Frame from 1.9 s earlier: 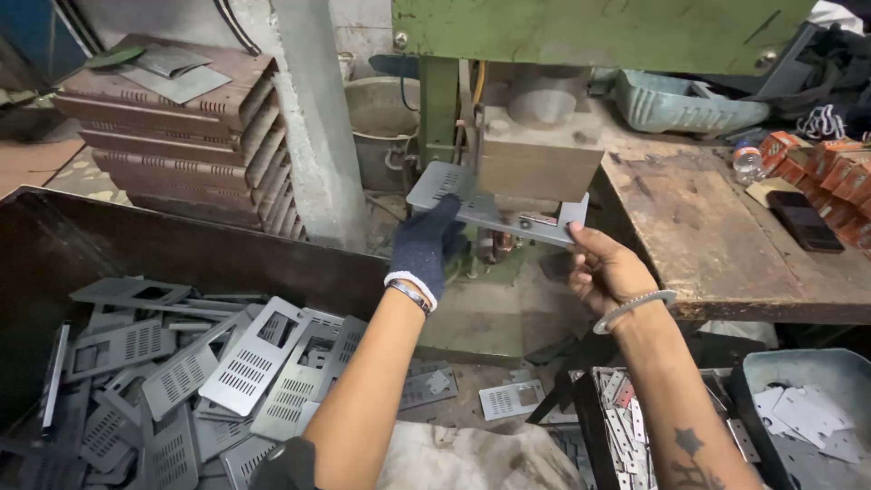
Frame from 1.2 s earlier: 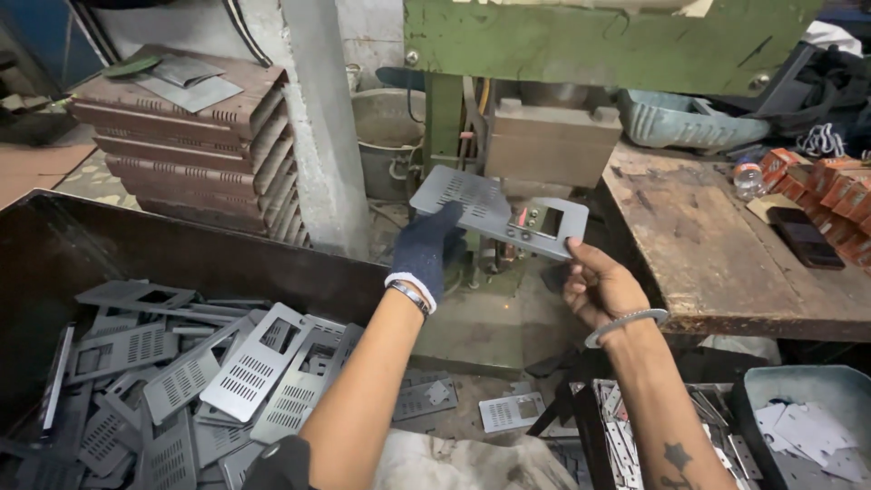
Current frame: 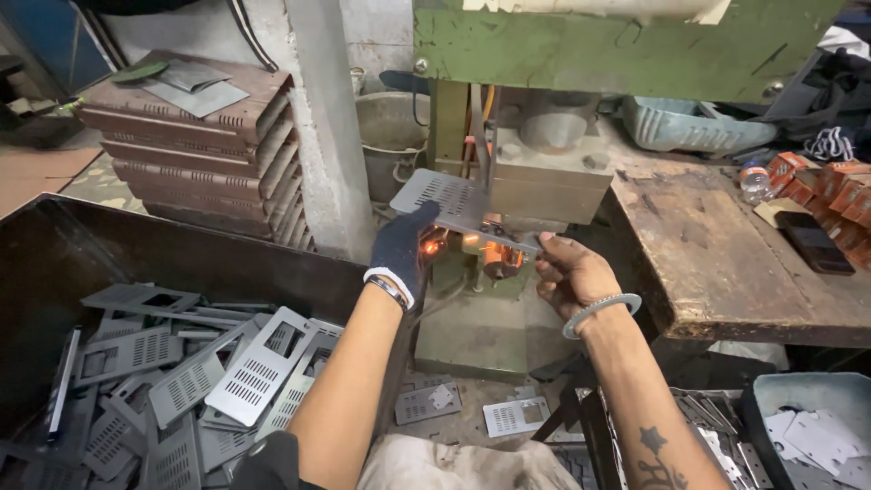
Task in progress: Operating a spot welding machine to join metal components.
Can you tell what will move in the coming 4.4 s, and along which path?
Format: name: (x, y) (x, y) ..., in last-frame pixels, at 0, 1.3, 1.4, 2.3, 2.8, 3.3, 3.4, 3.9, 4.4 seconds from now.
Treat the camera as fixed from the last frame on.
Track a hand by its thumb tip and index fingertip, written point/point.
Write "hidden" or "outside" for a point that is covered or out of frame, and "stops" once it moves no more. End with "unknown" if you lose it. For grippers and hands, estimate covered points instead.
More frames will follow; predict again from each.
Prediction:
grey vented metal panel: (470, 215) hidden hidden (502, 446) (513, 354) (505, 344) (507, 348) stops
small metal cover plate: hidden hidden hidden (811, 361) (553, 370) (503, 376) (502, 378) (497, 384) (496, 385)
right hand: (548, 236)/(548, 244) (798, 440)/(853, 448) (795, 433)/(849, 432) (815, 384)/(821, 372) (578, 391)/(566, 367) (507, 383)/(525, 361) (507, 383)/(524, 363) (534, 368)/(559, 352) (530, 370)/(538, 363)

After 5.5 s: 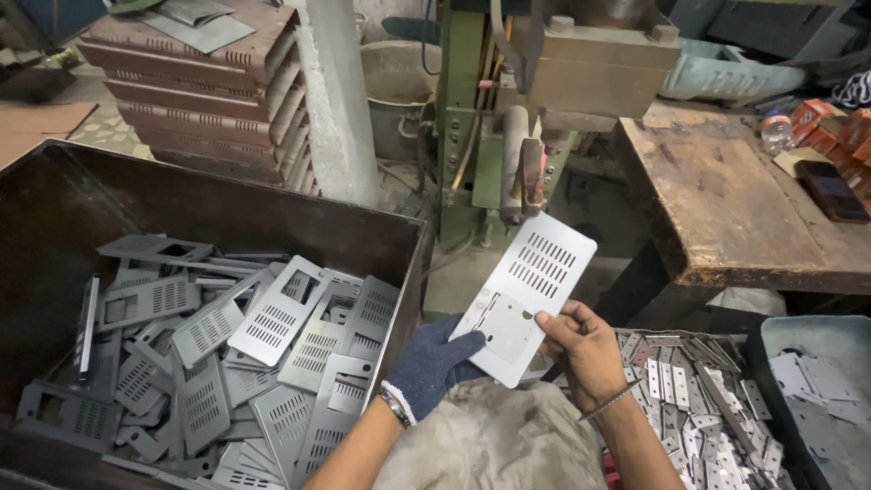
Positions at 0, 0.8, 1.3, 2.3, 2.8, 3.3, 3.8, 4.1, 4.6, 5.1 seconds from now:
grey vented metal panel: (523, 298) (521, 299) (517, 302) (541, 300) (570, 194) (554, 189) (550, 186) (555, 172) (547, 186) (552, 168)
small metal cover plate: (506, 328) (506, 329) (502, 329) (525, 333) (561, 214) (555, 196) (555, 190) (560, 182) (556, 189) (558, 177)
left hand: (477, 335)/(488, 323) (476, 336)/(487, 323) (474, 336)/(486, 325) (496, 336)/(506, 325) (533, 219)/(542, 209) (525, 195)/(532, 190) (525, 195)/(533, 191) (532, 184)/(537, 181) (529, 191)/(530, 189) (527, 189)/(522, 177)
right hand: (543, 315)/(547, 309) (541, 314)/(545, 308) (536, 315)/(541, 309) (560, 320)/(564, 315) (598, 192)/(601, 189) (579, 167)/(576, 170) (580, 164)/(579, 164) (582, 154)/(580, 157) (585, 163)/(583, 164) (586, 153)/(583, 156)

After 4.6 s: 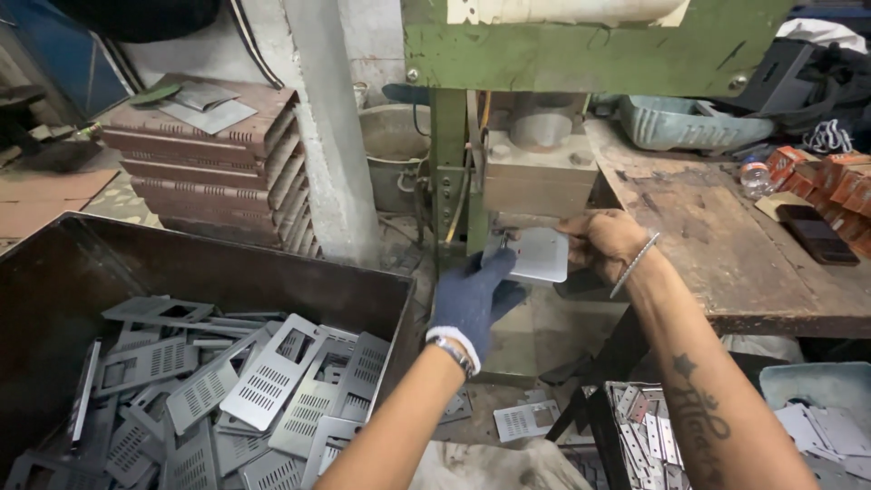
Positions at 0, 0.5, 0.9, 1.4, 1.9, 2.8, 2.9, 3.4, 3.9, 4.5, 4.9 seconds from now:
grey vented metal panel: (528, 248) (530, 232) (531, 243) (565, 228) outside hidden hidden hidden hidden hidden hidden
small metal cover plate: (536, 250) (537, 240) (538, 246) (549, 253) outside hidden hidden hidden hidden hidden hidden
flat metal hand file: (711, 476) (711, 476) (711, 476) (711, 476) (711, 476) (665, 333) (604, 280) (559, 258) (560, 266) (521, 260) (550, 255)
left hand: (505, 257)/(509, 253) (503, 255)/(501, 242) (504, 255)/(501, 244) (503, 276)/(505, 249) (473, 349)/(476, 340) (462, 285)/(478, 286) (469, 246)/(486, 251) (496, 229)/(505, 236) (506, 236)/(513, 239) (484, 240)/(490, 253) (506, 235)/(515, 241)
right hand: (565, 223)/(564, 223) (564, 215)/(562, 217) (572, 216)/(569, 218) (586, 229)/(585, 223) outside (694, 386)/(702, 354) (636, 331)/(636, 292) (598, 305)/(588, 277) (602, 321)/(587, 282) (558, 310)/(548, 278) (593, 321)/(582, 279)

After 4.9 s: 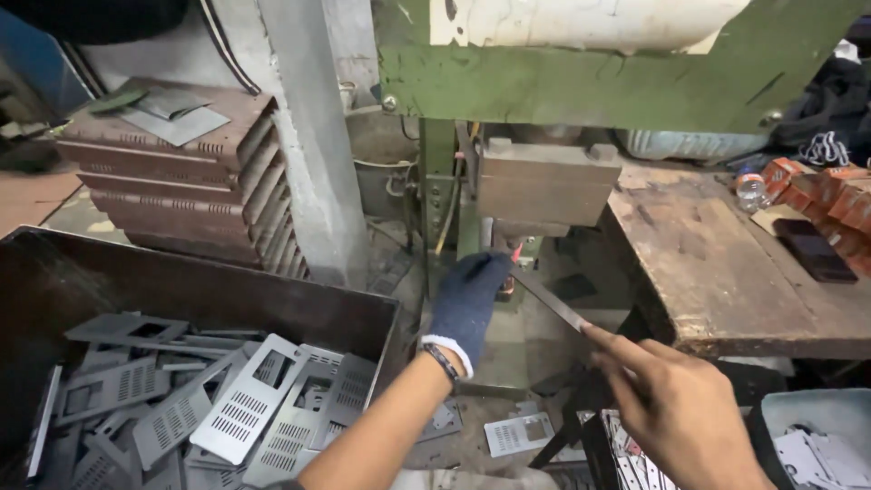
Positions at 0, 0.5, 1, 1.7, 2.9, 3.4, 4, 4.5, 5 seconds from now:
flat metal hand file: (547, 297) (550, 294) (538, 273) (548, 304) (594, 312) (595, 415) (565, 429) (542, 440) (547, 445)
left hand: (501, 262)/(510, 267) (506, 259)/(507, 266) (490, 238)/(492, 243) (499, 271)/(505, 271) (461, 323)/(450, 305) (395, 391)/(386, 357) (395, 388)/(382, 355) (397, 386)/(383, 354) (403, 385)/(386, 355)
right hand: (594, 363)/(582, 317) (596, 359)/(584, 313) (587, 336)/(575, 300) (606, 371)/(584, 325) (600, 367)/(592, 376) (594, 408)/(586, 392) (574, 368)/(583, 365) (577, 411)/(581, 413) (577, 417)/(583, 420)

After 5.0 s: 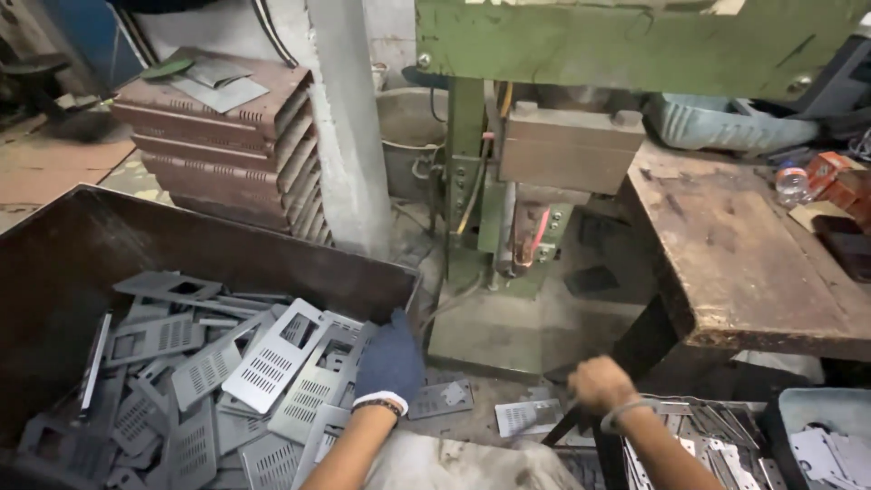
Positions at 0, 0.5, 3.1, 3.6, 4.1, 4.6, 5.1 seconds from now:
flat metal hand file: (547, 412) (567, 358) hidden hidden hidden hidden hidden
grey vented metal panel: (316, 381) (316, 381) (285, 303) (479, 365) (523, 382) (510, 363) (507, 306)
small metal hinge: hidden hidden hidden (666, 409) (550, 340) (543, 340) (549, 316)
left hand: (411, 341)/(397, 313) (407, 334)/(397, 305) (294, 295)/(312, 292) (475, 297)/(484, 297) (535, 327)/(528, 337) (528, 313)/(512, 313) (519, 335)/(529, 331)
right hand: (578, 387)/(584, 391) (592, 349)/(595, 348) unknown

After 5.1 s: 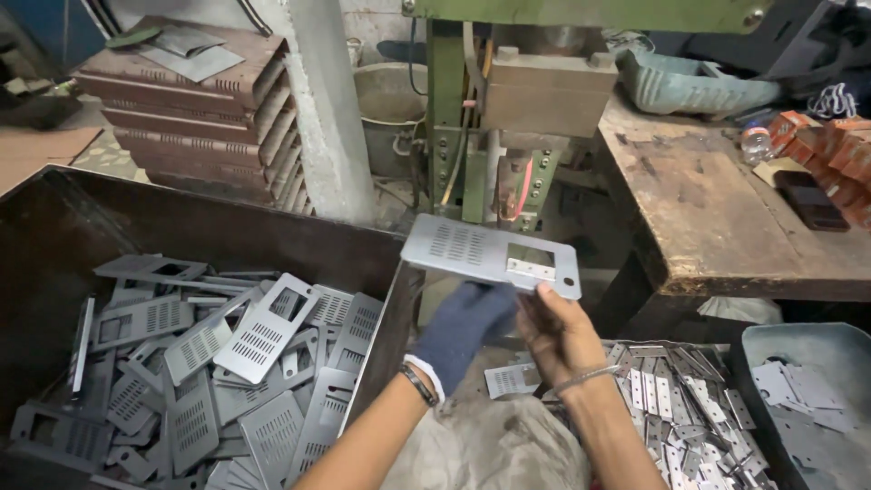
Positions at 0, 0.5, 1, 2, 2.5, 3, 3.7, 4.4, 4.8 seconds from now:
grey vented metal panel: (491, 257) (465, 243) (466, 234) (468, 208) (470, 178) (470, 180) (474, 173) (489, 175) (490, 175)
small metal hinge: (531, 271) (506, 266) (510, 258) (511, 229) (508, 186) (515, 193) (512, 185) (524, 190) (528, 190)
left hand: (503, 289)/(512, 286) (470, 274)/(473, 268) (468, 267)/(478, 268) (472, 241)/(470, 227) (476, 194)/(466, 186) (478, 196)/(464, 190) (435, 181)/(430, 182) (451, 177)/(449, 175) (450, 177)/(447, 171)
right hand: (543, 289)/(537, 281) (549, 285)/(542, 282) (556, 275)/(548, 270) (557, 239)/(549, 242) (553, 188)/(549, 194) (555, 189)/(552, 195) (555, 192)/(553, 196) (568, 199)/(564, 204) (570, 201)/(567, 206)

